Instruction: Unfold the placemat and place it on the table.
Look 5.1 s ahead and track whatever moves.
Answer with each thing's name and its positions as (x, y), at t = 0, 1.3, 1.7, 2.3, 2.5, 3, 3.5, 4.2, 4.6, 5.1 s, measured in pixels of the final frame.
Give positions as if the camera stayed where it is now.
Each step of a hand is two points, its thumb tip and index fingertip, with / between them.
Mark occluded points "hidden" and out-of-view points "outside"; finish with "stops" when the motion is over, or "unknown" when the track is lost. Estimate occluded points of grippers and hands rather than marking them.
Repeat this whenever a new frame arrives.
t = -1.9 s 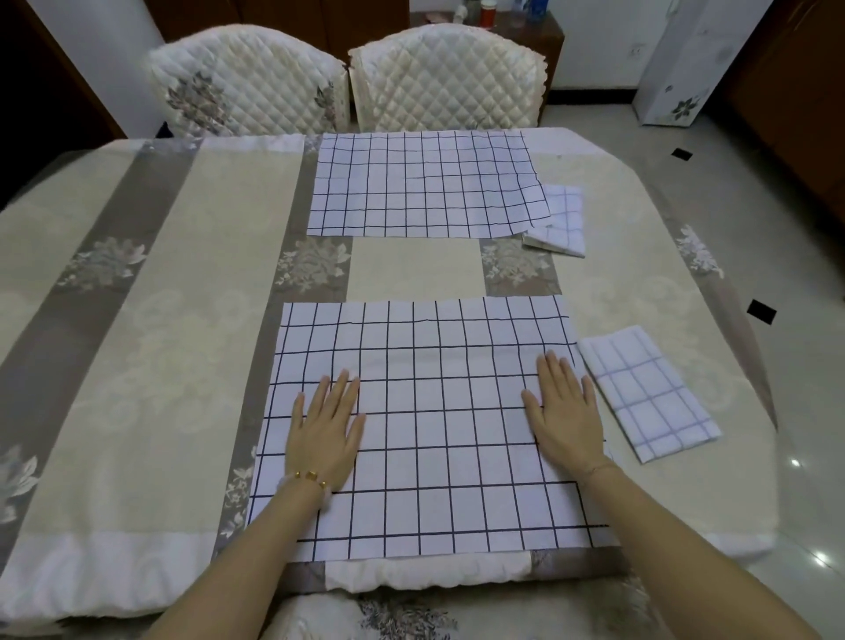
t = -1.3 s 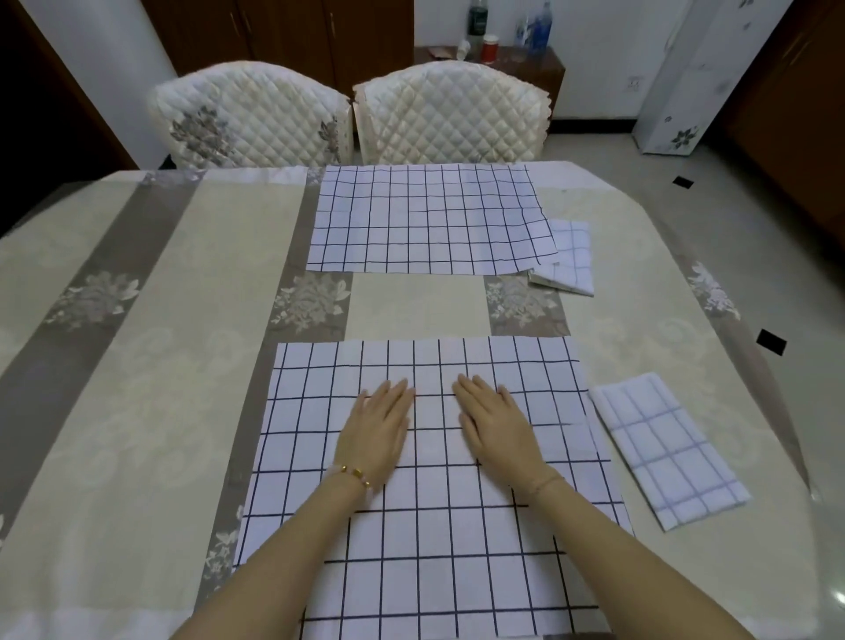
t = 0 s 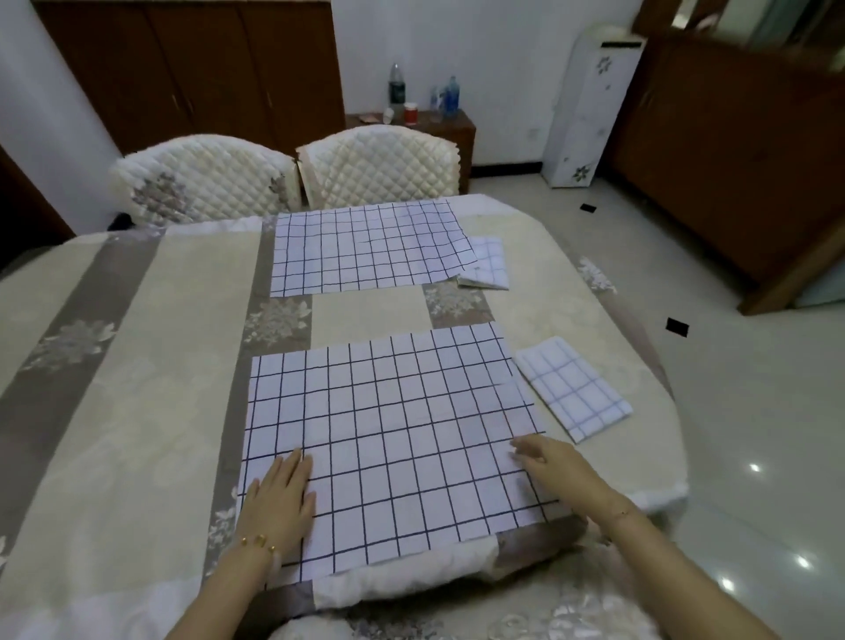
white grid-patterned placemat: (572, 388) (572, 388) (572, 388) (572, 388) (572, 388) (567, 388) (596, 358) (645, 335) (683, 338) (645, 338)

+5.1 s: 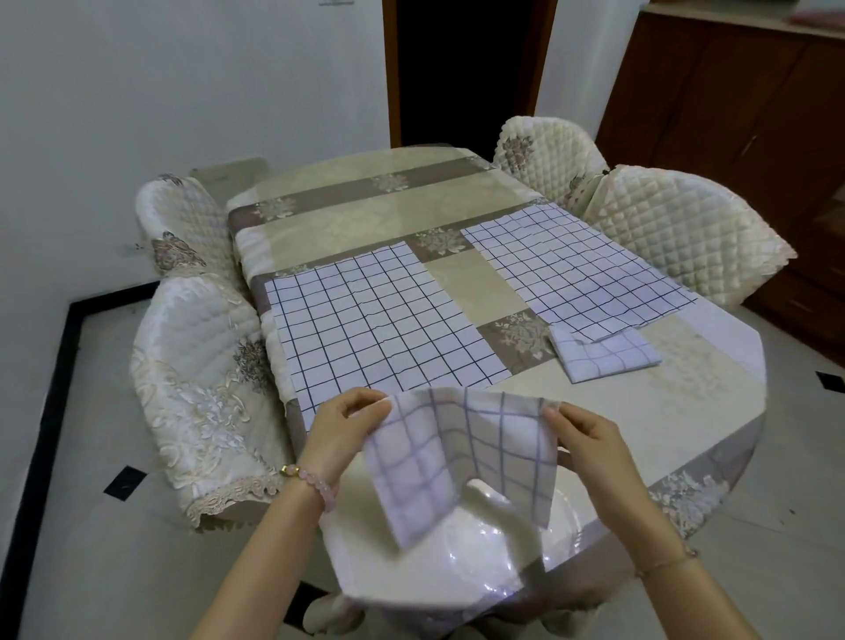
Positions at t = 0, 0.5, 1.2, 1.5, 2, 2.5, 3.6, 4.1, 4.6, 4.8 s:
white grid-patterned placemat: (462, 449) (482, 478) (475, 494) (506, 485) (504, 481) (496, 481) (488, 475) (491, 477) (483, 472) (477, 466)
left hand: (390, 404)/(392, 403) (496, 444)/(485, 416) (476, 444)/(479, 449) (436, 445)/(440, 455) (387, 371)/(390, 386) (402, 454)/(401, 451) (451, 523)/(434, 534) (472, 513)/(469, 525) (408, 456)/(407, 464) (348, 420)/(352, 426)
right hand: (540, 409)/(525, 421) (507, 428)/(496, 435) (508, 432)/(494, 441) (545, 406)/(543, 417) (538, 392)/(537, 405) (529, 398)/(528, 409) (472, 524)/(465, 502) (461, 523)/(461, 518) (570, 437)/(563, 440) (630, 413)/(622, 408)

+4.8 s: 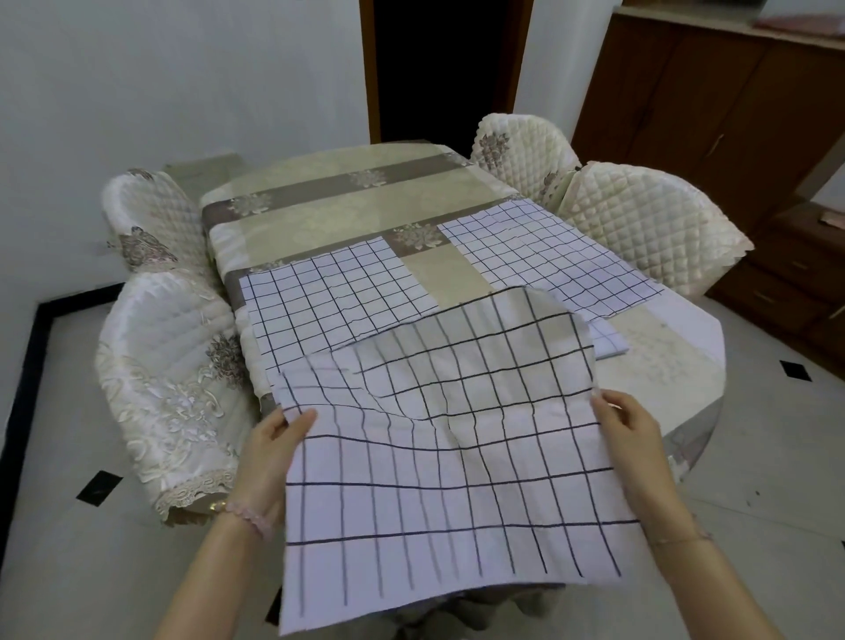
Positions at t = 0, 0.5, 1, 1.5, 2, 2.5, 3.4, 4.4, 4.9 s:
white grid-patterned placemat: (446, 451) (444, 459) (521, 507) (738, 599) outside outside (807, 193) (567, 99) (506, 93)
left hand: (318, 409)/(323, 415) (273, 427)/(284, 424) (387, 413)/(379, 415) (601, 455)/(582, 474) outside outside (732, 174)/(740, 177) (547, 90)/(550, 90) (512, 90)/(509, 88)
right hand: (592, 396)/(585, 392) (621, 427)/(644, 464) (734, 552)/(720, 556) outside outside outside outside (558, 80)/(558, 88) (468, 69)/(473, 71)

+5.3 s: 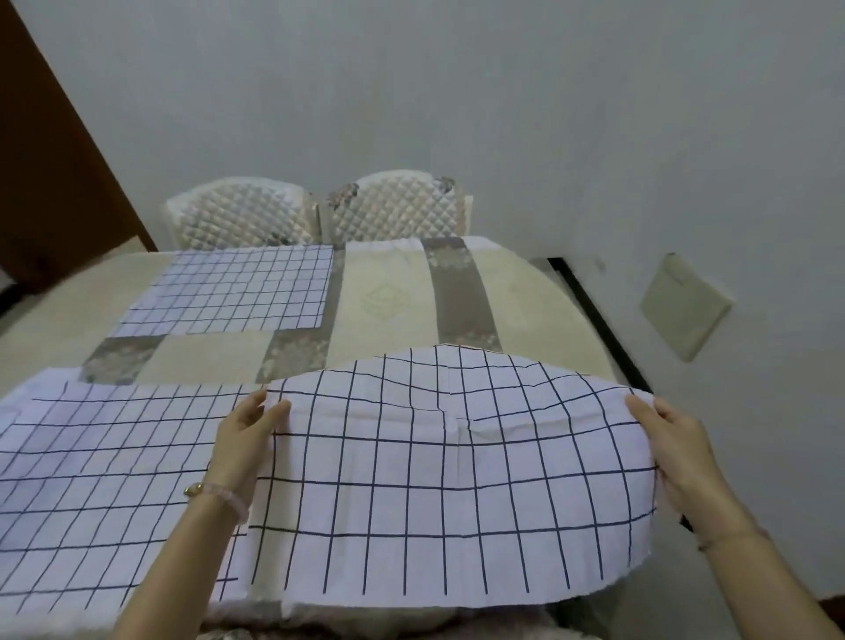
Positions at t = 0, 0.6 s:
left hand: (289, 399)/(272, 382) (307, 459)/(295, 452)
right hand: (623, 398)/(613, 404) (573, 422)/(568, 432)

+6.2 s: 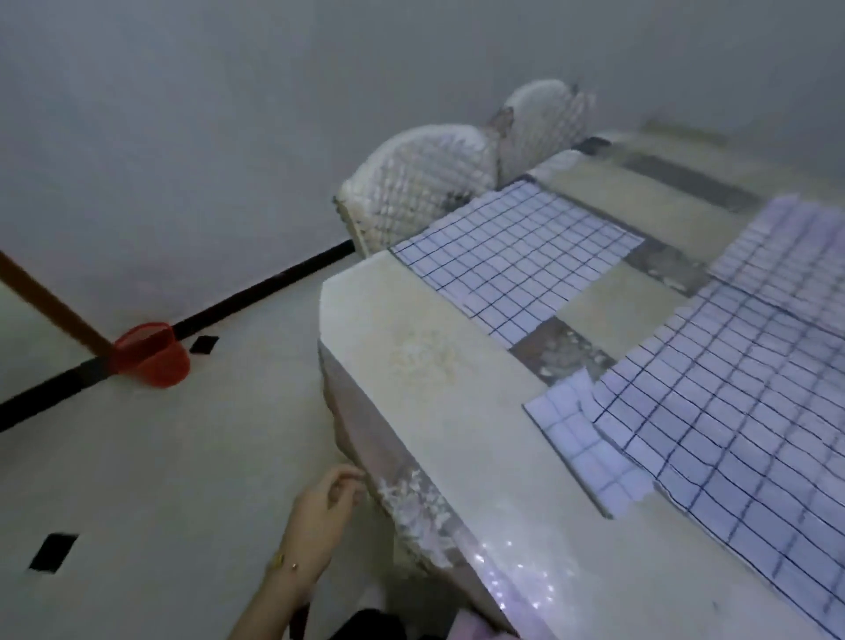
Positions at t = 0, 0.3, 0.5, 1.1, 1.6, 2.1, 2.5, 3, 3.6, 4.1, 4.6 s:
white grid-patterned placemat: (585, 446) (585, 446) (585, 446) (579, 461) (552, 437) (532, 436) (558, 403) (601, 460) (583, 484) (512, 447) (512, 448)

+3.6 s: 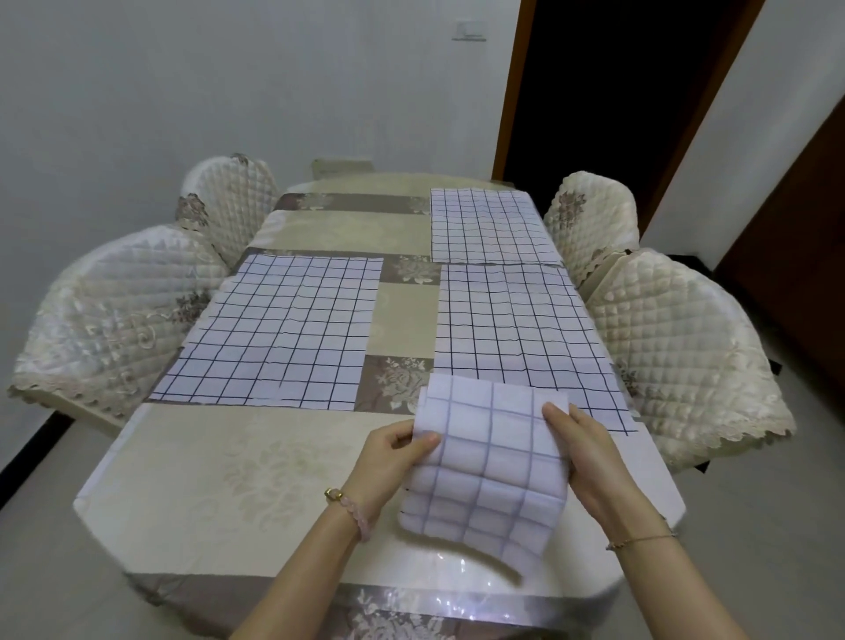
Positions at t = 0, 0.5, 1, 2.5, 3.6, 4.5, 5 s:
white grid-patterned placemat: (488, 468) (430, 490) (430, 490) (404, 482) (436, 432) (410, 506) (402, 498)
left hand: (437, 437)/(443, 440) (450, 424)/(443, 432) (444, 437)/(445, 430) (444, 593)/(446, 567) (322, 368)/(321, 383) (259, 506)/(258, 501) (237, 487)/(239, 479)
right hand: (541, 406)/(529, 402) (439, 437)/(442, 420) (428, 455)/(434, 433) (509, 556)/(538, 569) (584, 437)/(577, 443) (539, 486)/(531, 486) (529, 437)/(524, 432)

